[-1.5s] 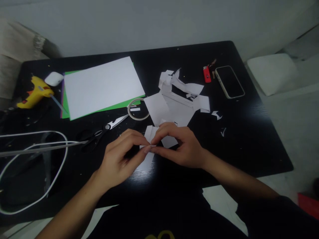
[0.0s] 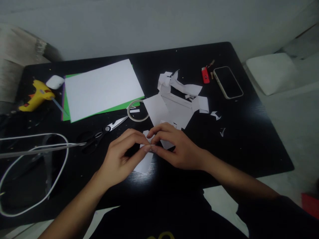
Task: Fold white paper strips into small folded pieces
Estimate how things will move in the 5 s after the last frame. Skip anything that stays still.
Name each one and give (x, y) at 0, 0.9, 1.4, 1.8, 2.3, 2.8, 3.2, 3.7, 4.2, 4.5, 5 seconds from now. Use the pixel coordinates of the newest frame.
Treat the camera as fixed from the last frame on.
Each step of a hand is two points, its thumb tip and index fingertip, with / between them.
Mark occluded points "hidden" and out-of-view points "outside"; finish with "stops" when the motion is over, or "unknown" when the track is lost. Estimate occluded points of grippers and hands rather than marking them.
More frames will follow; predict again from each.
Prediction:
folded white paper strip: (148, 150) (154, 158) (152, 153) (156, 150) (157, 149) (156, 148) (155, 147) (155, 146) (154, 146) (155, 146) (156, 145)
left hand: (147, 147)/(150, 147) (145, 148)/(147, 147) (147, 151)/(148, 146) (149, 152)/(150, 147) (151, 157)/(150, 150) (146, 150)/(145, 145) (143, 147)/(143, 142) (144, 147)/(144, 143) (144, 149)/(146, 140) (145, 148)/(147, 140) (147, 148)/(149, 141)
right hand: (150, 150)/(152, 150) (151, 148)/(150, 147) (151, 144)/(148, 142) (151, 142)/(148, 138) (150, 140)/(151, 137) (156, 139)/(148, 135) (156, 140)/(146, 132) (155, 139)/(147, 133) (154, 138)/(149, 135) stops

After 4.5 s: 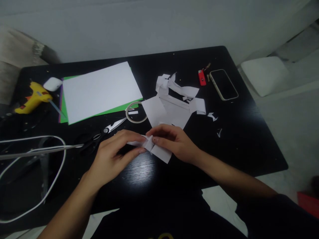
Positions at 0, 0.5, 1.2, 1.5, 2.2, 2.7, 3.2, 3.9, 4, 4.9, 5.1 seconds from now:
folded white paper strip: (153, 147) (155, 146) (153, 141) (152, 142) (143, 131) (140, 131) (145, 136) (147, 142) (150, 145) (152, 140) (152, 140)
left hand: (144, 149)/(145, 141) (145, 149)/(148, 142) (147, 149)/(147, 145) (147, 150)/(147, 146) (129, 135)/(126, 132) (146, 140)/(144, 134) (145, 141)/(141, 143) (142, 140)/(140, 144) (143, 140)/(145, 139) (138, 145)/(139, 133) (139, 145)/(145, 140)
right hand: (152, 140)/(147, 137) (152, 139)/(147, 135) (158, 149)/(147, 136) (151, 147)/(146, 136) (152, 142)/(150, 129) (148, 145)/(149, 129) (145, 147)/(147, 135) (146, 147)/(149, 134) (148, 143)/(148, 134) (149, 139)/(154, 132) (150, 138)/(155, 130)

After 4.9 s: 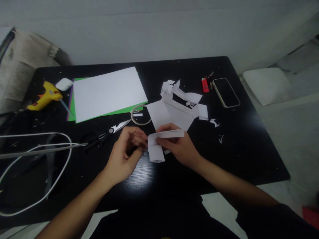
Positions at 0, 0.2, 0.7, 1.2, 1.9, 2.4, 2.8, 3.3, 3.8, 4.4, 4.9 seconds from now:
folded white paper strip: (157, 142) (156, 142) (155, 142) (155, 134) (153, 134) (151, 130) (149, 133) (149, 133) (151, 151) (153, 147) (154, 146)
left hand: (142, 146)/(144, 134) (143, 146)/(149, 141) (147, 143)/(150, 141) (148, 141)/(146, 136) (153, 145)/(146, 133) (151, 146)/(143, 136) (148, 146)/(152, 140) (146, 143)/(146, 141) (146, 147)/(145, 146) (148, 147)/(145, 145) (150, 147)/(146, 144)
right hand: (154, 140)/(158, 134) (155, 140)/(159, 132) (155, 139)/(158, 132) (155, 139)/(158, 133) (156, 133)/(159, 138) (152, 140)/(156, 144) (152, 143)/(157, 145) (159, 137)/(162, 132) (153, 157)/(148, 146) (150, 162)/(155, 146) (152, 154)/(155, 143)

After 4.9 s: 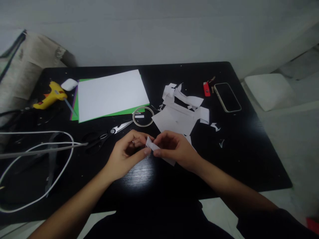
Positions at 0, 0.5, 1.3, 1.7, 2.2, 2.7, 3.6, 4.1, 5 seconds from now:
folded white paper strip: (154, 148) (156, 151) (154, 148) (152, 145) (152, 145) (151, 145) (154, 156) (148, 151) (151, 149)
left hand: (150, 149)/(146, 146) (153, 153)/(150, 147) (152, 151)/(151, 144) (147, 148)/(147, 141) (145, 149)/(148, 142) (146, 149)/(148, 141) (148, 150)/(150, 143) (148, 144)/(153, 141) (149, 146)/(153, 145)
right hand: (152, 156)/(156, 145) (152, 149)/(154, 145) (154, 146)/(154, 143) (154, 147)/(154, 144) (153, 148)/(153, 144) (153, 149)/(154, 144) (152, 154)/(154, 145) (155, 148)/(153, 138) (157, 143)/(150, 136)

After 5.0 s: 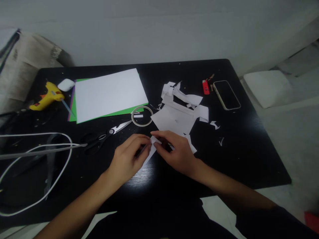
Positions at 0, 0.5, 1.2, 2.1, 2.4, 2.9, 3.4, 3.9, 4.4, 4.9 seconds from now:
folded white paper strip: (151, 149) (149, 153) (146, 158) (148, 160) (147, 160) (140, 164) (151, 150) (149, 154) (150, 156) (143, 155)
left hand: (149, 146)/(153, 145) (150, 146)/(148, 144) (148, 143)/(151, 143) (146, 146)/(151, 146) (145, 147)/(150, 145) (146, 147)/(147, 144) (144, 142)/(150, 138) (146, 144)/(147, 141) (148, 143)/(147, 145) (148, 141)/(148, 142)

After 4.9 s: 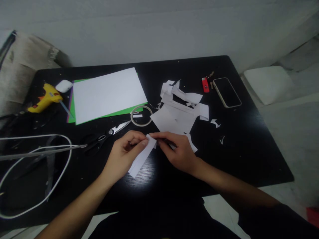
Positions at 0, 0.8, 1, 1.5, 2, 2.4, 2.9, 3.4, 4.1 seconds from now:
folded white paper strip: (143, 155) (148, 158) (150, 157) (144, 152) (148, 142) (147, 144) (149, 144) (148, 161) (158, 167)
left hand: (148, 141)/(148, 141) (147, 143)/(144, 140) (150, 146)/(143, 141) (148, 142)/(143, 140) (150, 145)/(148, 137) (149, 144)/(151, 139) (151, 147)/(148, 142) (147, 143)/(150, 140) (150, 145)/(149, 142)
right hand: (158, 140)/(149, 137) (156, 143)/(152, 136) (157, 142)/(153, 136) (156, 145)/(154, 138) (156, 140)/(152, 130) (155, 141)/(152, 133) (158, 141)/(152, 142) (157, 140)/(154, 140) (157, 143)/(152, 143)

